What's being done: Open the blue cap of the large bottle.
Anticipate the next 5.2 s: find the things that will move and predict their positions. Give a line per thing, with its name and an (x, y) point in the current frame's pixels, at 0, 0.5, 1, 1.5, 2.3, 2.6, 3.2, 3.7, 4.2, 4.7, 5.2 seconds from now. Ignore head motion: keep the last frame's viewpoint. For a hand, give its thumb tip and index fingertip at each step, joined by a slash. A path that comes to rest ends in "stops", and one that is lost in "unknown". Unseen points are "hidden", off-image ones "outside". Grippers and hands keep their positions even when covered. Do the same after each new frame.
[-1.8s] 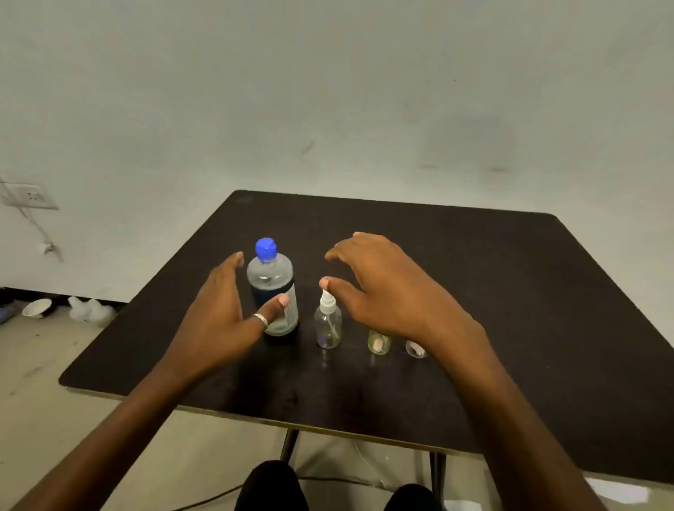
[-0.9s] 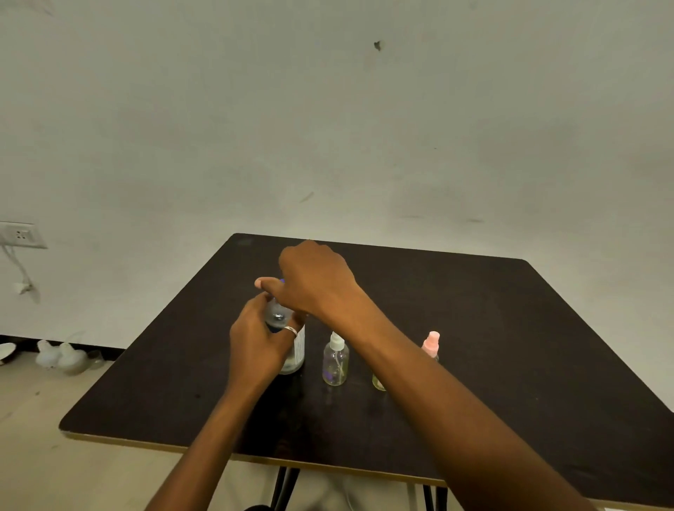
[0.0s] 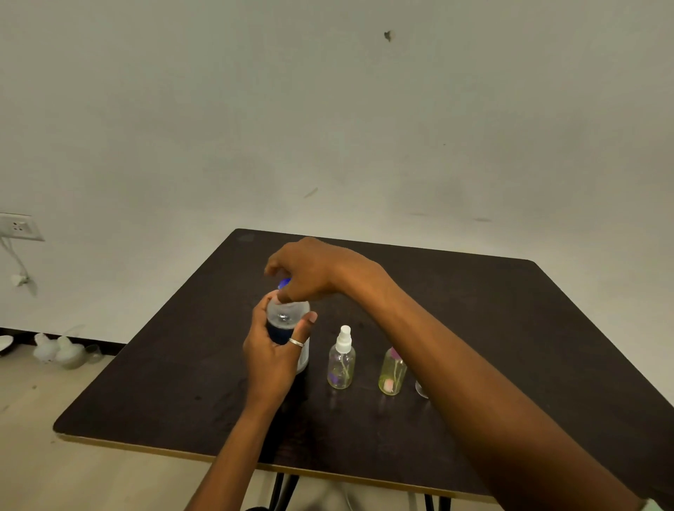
right hand: (277, 291)/(274, 281) (276, 288)/(284, 283) (263, 279)/(299, 279) (288, 292)/(272, 285) (286, 291)/(274, 285) (258, 274)/(303, 282) (282, 296)/(270, 280) (273, 286)/(288, 285) (263, 279)/(302, 285) (280, 283)/(295, 287) (288, 289)/(273, 287)

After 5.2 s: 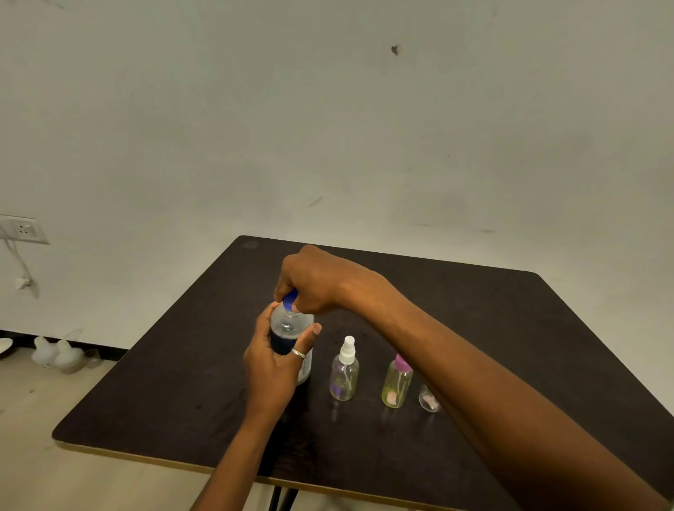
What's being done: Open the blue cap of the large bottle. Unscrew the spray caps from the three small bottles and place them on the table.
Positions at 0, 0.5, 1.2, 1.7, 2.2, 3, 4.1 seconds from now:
blue bottle cap: (290, 299) (297, 284) hidden hidden (316, 324) stops
left hand: (316, 329)/(283, 299) (316, 331)/(285, 301) (316, 330)/(284, 300) (316, 330)/(283, 299) (318, 330)/(264, 299) (369, 373)/(346, 349) (366, 375)/(350, 358)
right hand: (293, 298)/(278, 296) (304, 287)/(286, 278) (313, 314)/(307, 309) (312, 319)/(306, 313) (343, 292)/(324, 274) (335, 329)/(361, 333) (344, 355)/(337, 351)

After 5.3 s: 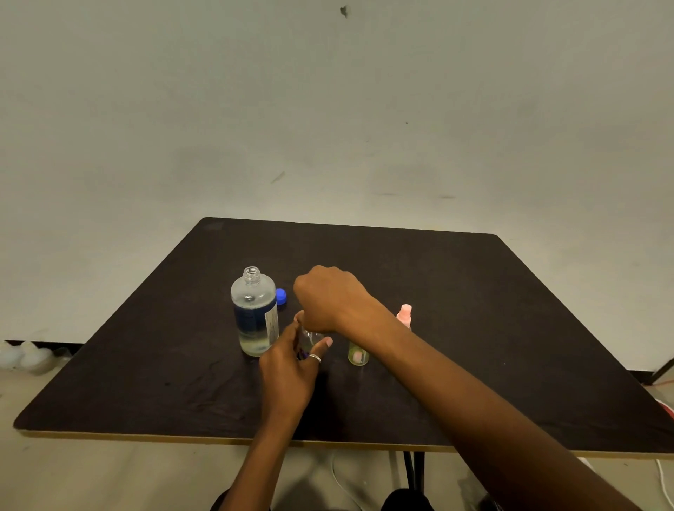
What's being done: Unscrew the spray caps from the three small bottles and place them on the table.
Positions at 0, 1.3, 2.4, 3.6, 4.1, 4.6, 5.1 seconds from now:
white spray cap with tube: hidden hidden (337, 277) (322, 307) stops
left hand: (328, 337)/(314, 325) (325, 343)/(313, 328) (328, 339)/(307, 317) (329, 339)/(310, 317) (330, 340)/(307, 314) (334, 343)/(296, 310) (370, 372)/(343, 330)
right hand: (299, 312)/(304, 303) (298, 313)/(305, 307) (322, 270)/(328, 264) (314, 291)/(319, 285) (311, 288)/(316, 281) (321, 255)/(336, 253) (346, 280)/(362, 285)

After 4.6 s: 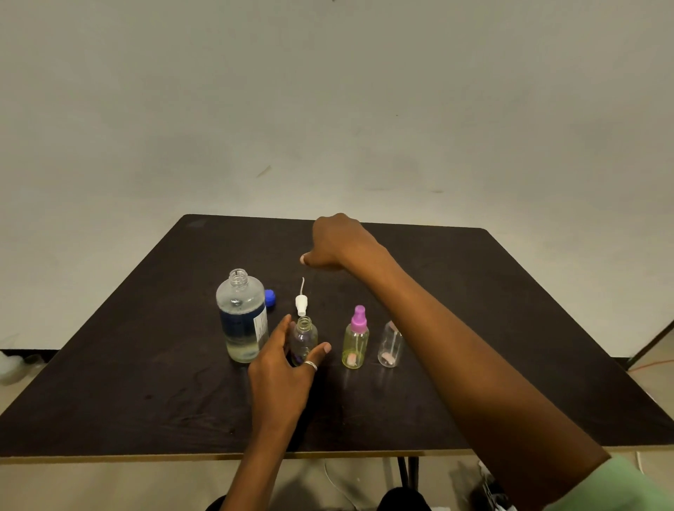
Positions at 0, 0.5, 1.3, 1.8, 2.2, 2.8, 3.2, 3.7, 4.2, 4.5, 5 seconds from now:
purple spray cap with tube: (359, 317) (359, 317) hidden hidden (360, 325) (367, 315) (373, 307) (384, 292) (357, 289) (345, 307) (347, 311)
left hand: (327, 346)/(286, 313) (367, 377)/(338, 335) (372, 346)/(365, 334) (368, 347)/(357, 328) (369, 345)/(357, 328) (370, 345)/(360, 330) (369, 348)/(358, 330) (370, 347)/(350, 323) stops
right hand: (311, 254)/(327, 252) (339, 281)/(355, 286) (342, 315)/(357, 312) (348, 319)/(364, 319) (347, 323)/(350, 318) (355, 319)/(350, 320) (337, 320)/(353, 310) (362, 275)/(360, 283) (345, 274)/(348, 274) (338, 289)/(340, 288) (337, 295)/(342, 292)

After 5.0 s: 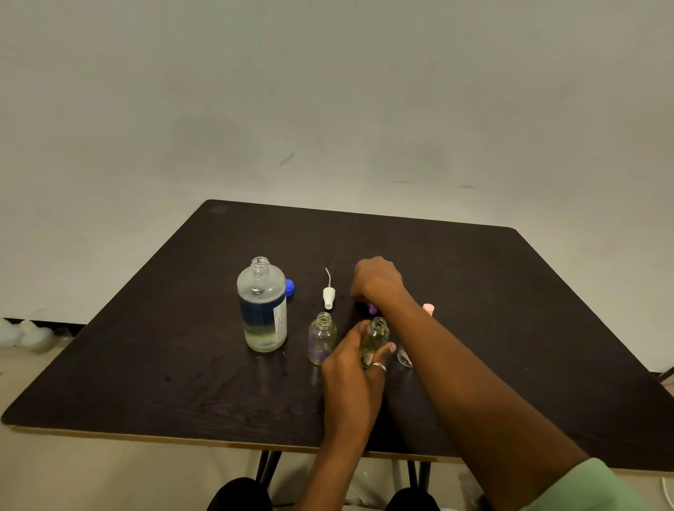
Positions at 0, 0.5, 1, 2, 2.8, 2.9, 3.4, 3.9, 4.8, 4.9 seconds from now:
purple spray cap with tube: (372, 308) (352, 313) stops
light pink spray cap with tube: (429, 309) (429, 309) (429, 309) (444, 313) (446, 317) (446, 317) (450, 319) (443, 326) hidden hidden
left hand: (389, 343)/(373, 315) (391, 344)/(372, 317) (393, 346)/(361, 313) (460, 373)/(417, 329) (450, 350)/(439, 324) (450, 351)/(439, 323) (450, 349)/(444, 331) (445, 352)/(444, 335) (451, 348)/(442, 333) (451, 349)/(442, 335)
right hand: (358, 289)/(363, 286) (360, 280)/(365, 274) (367, 256)/(394, 257) (433, 316)/(433, 311) (427, 316)/(452, 325) (432, 319)/(447, 325) (430, 325)/(439, 316) (441, 337)/(428, 331) (423, 316)/(443, 316) (420, 312)/(453, 319)

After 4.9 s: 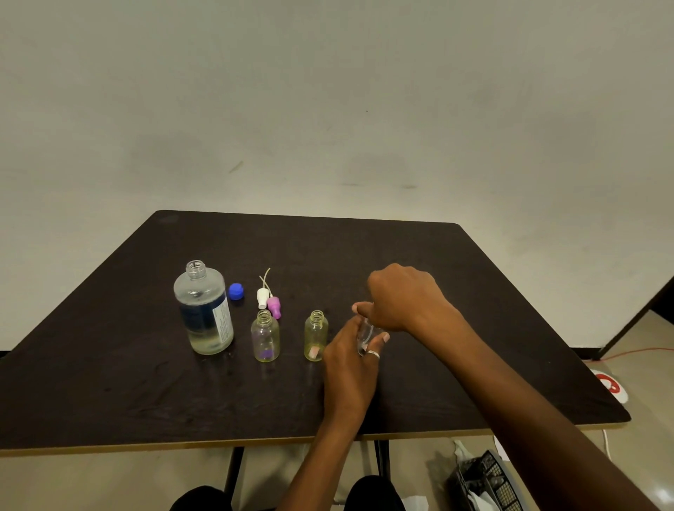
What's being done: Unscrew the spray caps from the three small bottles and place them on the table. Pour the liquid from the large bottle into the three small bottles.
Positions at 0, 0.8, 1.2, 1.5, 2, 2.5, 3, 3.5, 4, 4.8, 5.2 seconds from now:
light pink spray cap with tube: hidden (396, 247) (363, 284) (351, 296) (353, 304) (350, 303) stops
left hand: (385, 334)/(377, 323) (385, 333)/(366, 311) (384, 334)/(365, 311) (384, 332)/(366, 310) (384, 333)/(368, 309) (385, 333)/(368, 309) (387, 335)/(361, 306) (391, 341)/(356, 312) (339, 369)/(319, 344) (180, 373)/(164, 354) (170, 358)/(148, 337)
right hand: (354, 303)/(383, 306) (399, 251)/(394, 251) (363, 276)/(366, 279) (345, 287)/(353, 286) (343, 294)/(355, 293) (338, 289)/(356, 293) (336, 277)/(361, 289) (340, 262)/(370, 278) (308, 265)/(346, 277) (165, 322)/(227, 273) (173, 315)/(215, 286)

